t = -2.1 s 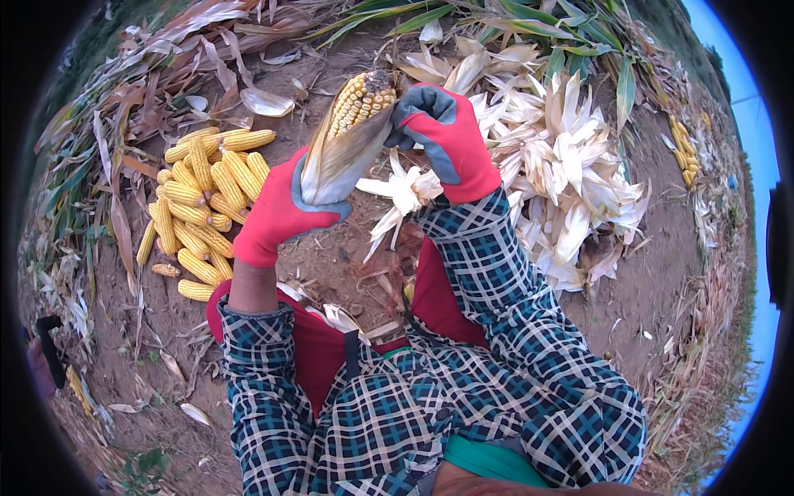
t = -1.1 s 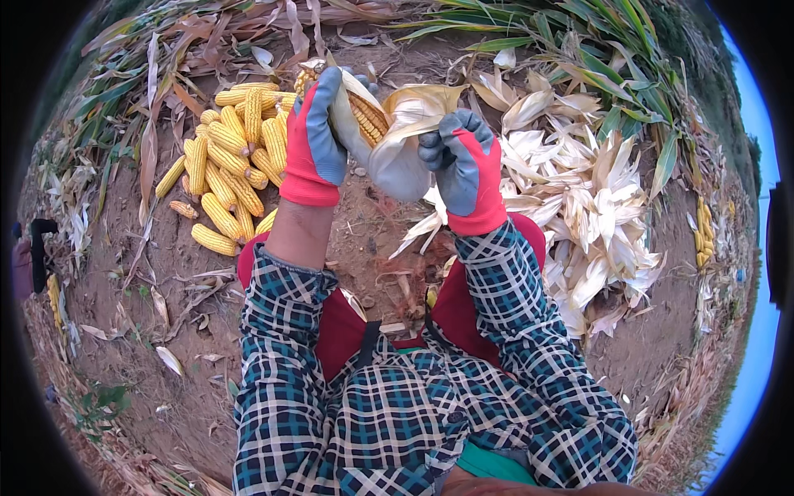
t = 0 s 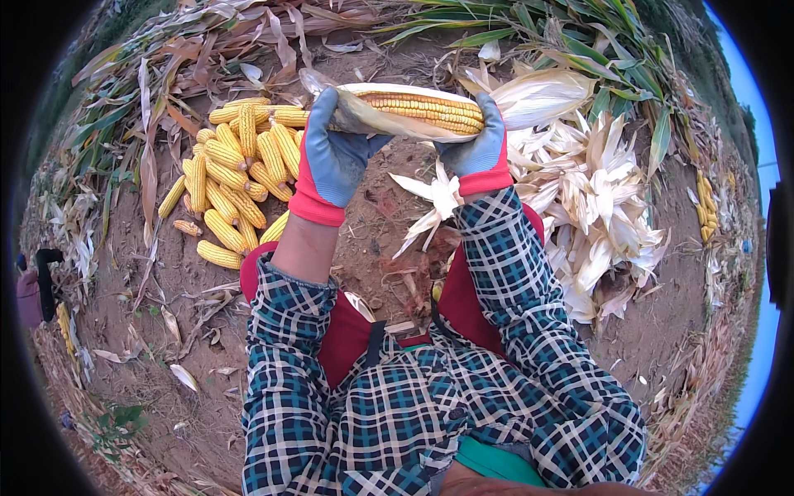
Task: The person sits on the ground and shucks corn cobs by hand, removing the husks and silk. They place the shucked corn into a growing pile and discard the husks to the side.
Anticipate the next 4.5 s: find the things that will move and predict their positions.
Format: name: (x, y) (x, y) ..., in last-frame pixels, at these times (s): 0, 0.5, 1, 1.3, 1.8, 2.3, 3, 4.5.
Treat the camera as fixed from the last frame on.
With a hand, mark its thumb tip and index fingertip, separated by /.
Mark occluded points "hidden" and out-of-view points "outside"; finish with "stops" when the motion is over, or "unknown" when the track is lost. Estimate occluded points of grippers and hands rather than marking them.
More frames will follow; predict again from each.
ear of corn: (407, 113) (476, 146) (441, 213) (412, 226) (421, 198) (458, 174) (366, 114) (386, 208)
long tan husk leaves: hidden hidden hidden hidden hidden hidden (376, 112) (464, 118)
left hand: (326, 95)/(358, 86) (400, 154)/(399, 139) (307, 94)/(328, 87) (266, 88)/(282, 82) (271, 97)/(301, 87) (442, 218)/(438, 163) (361, 105)/(390, 104) (384, 126)/(400, 133)
right hand: (487, 96)/(462, 91) (552, 105)/(523, 98) (481, 106)/(427, 116) (435, 117)/(384, 130) (457, 117)/(429, 124) (539, 117)/(515, 104) (431, 142)/(436, 111) (505, 117)/(454, 119)

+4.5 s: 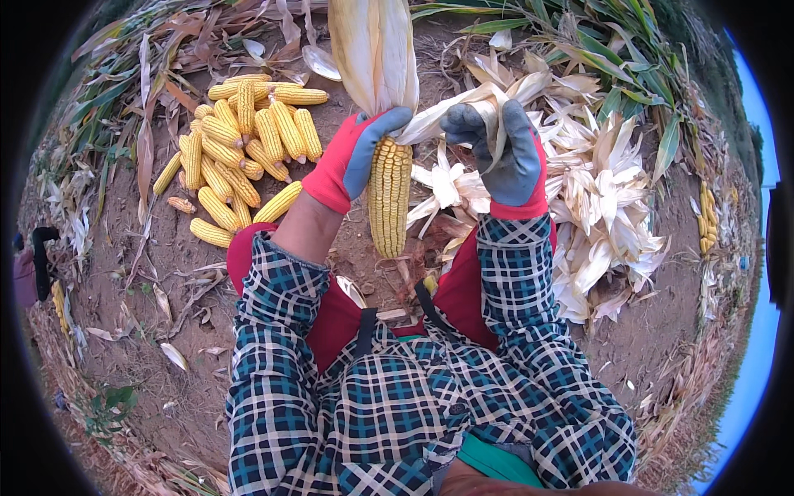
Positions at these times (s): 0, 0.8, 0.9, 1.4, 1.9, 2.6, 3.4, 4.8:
ear of corn: (390, 192) (435, 207) (448, 196) (441, 207) (411, 153) (370, 130) (390, 102) (419, 213)
long tan husk leaves: (481, 104) (543, 74) (562, 82) (558, 96) hidden hidden hidden hidden
left hand: (394, 106)/(410, 115) (438, 142)/(469, 160) (456, 165)/(471, 177) (463, 221)/(461, 186) (420, 139)/(436, 136) (353, 75)/(333, 67) (419, 120)/(380, 70) (145, 131)/(162, 113)
right hand: (525, 108)/(470, 104) (500, 90)/(486, 83) (514, 95)/(512, 87) (515, 108)/(492, 125) (610, 133)/(567, 92) (388, 197)/(418, 153) (463, 57)/(481, 22) (420, 239)/(407, 191)

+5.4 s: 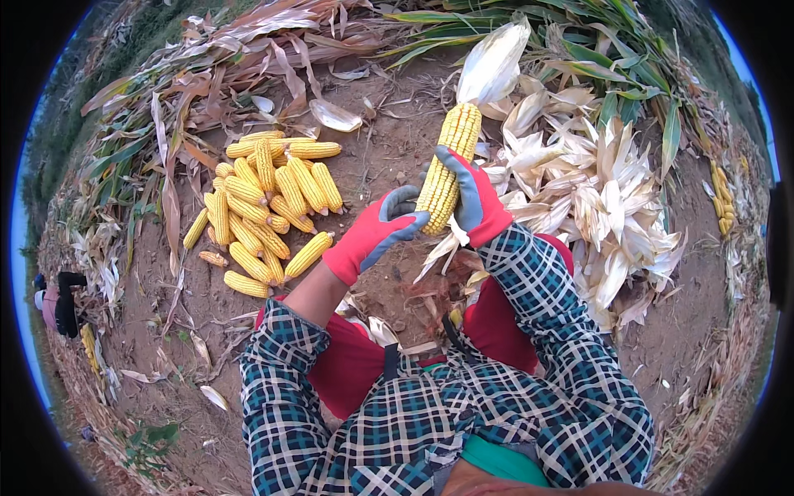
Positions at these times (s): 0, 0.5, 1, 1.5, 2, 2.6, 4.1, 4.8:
ear of corn: (448, 167) (434, 184) (458, 218) (395, 201) (337, 185) (321, 208) (365, 168) (444, 154)
left hand: (426, 213)/(420, 191) (434, 249)/(432, 223) (435, 282)/(442, 257) (387, 254)/(403, 243) (341, 219)/(354, 219) (325, 214)/(344, 210) (368, 210)/(373, 206) (339, 151)/(350, 148)
right hand: (446, 154)/(436, 155) (454, 132)/(430, 136) (529, 110)/(512, 104) (619, 131)/(610, 116) (469, 228)/(475, 185) (579, 236)/(585, 229) (389, 168)/(395, 161) (461, 121)/(430, 127)

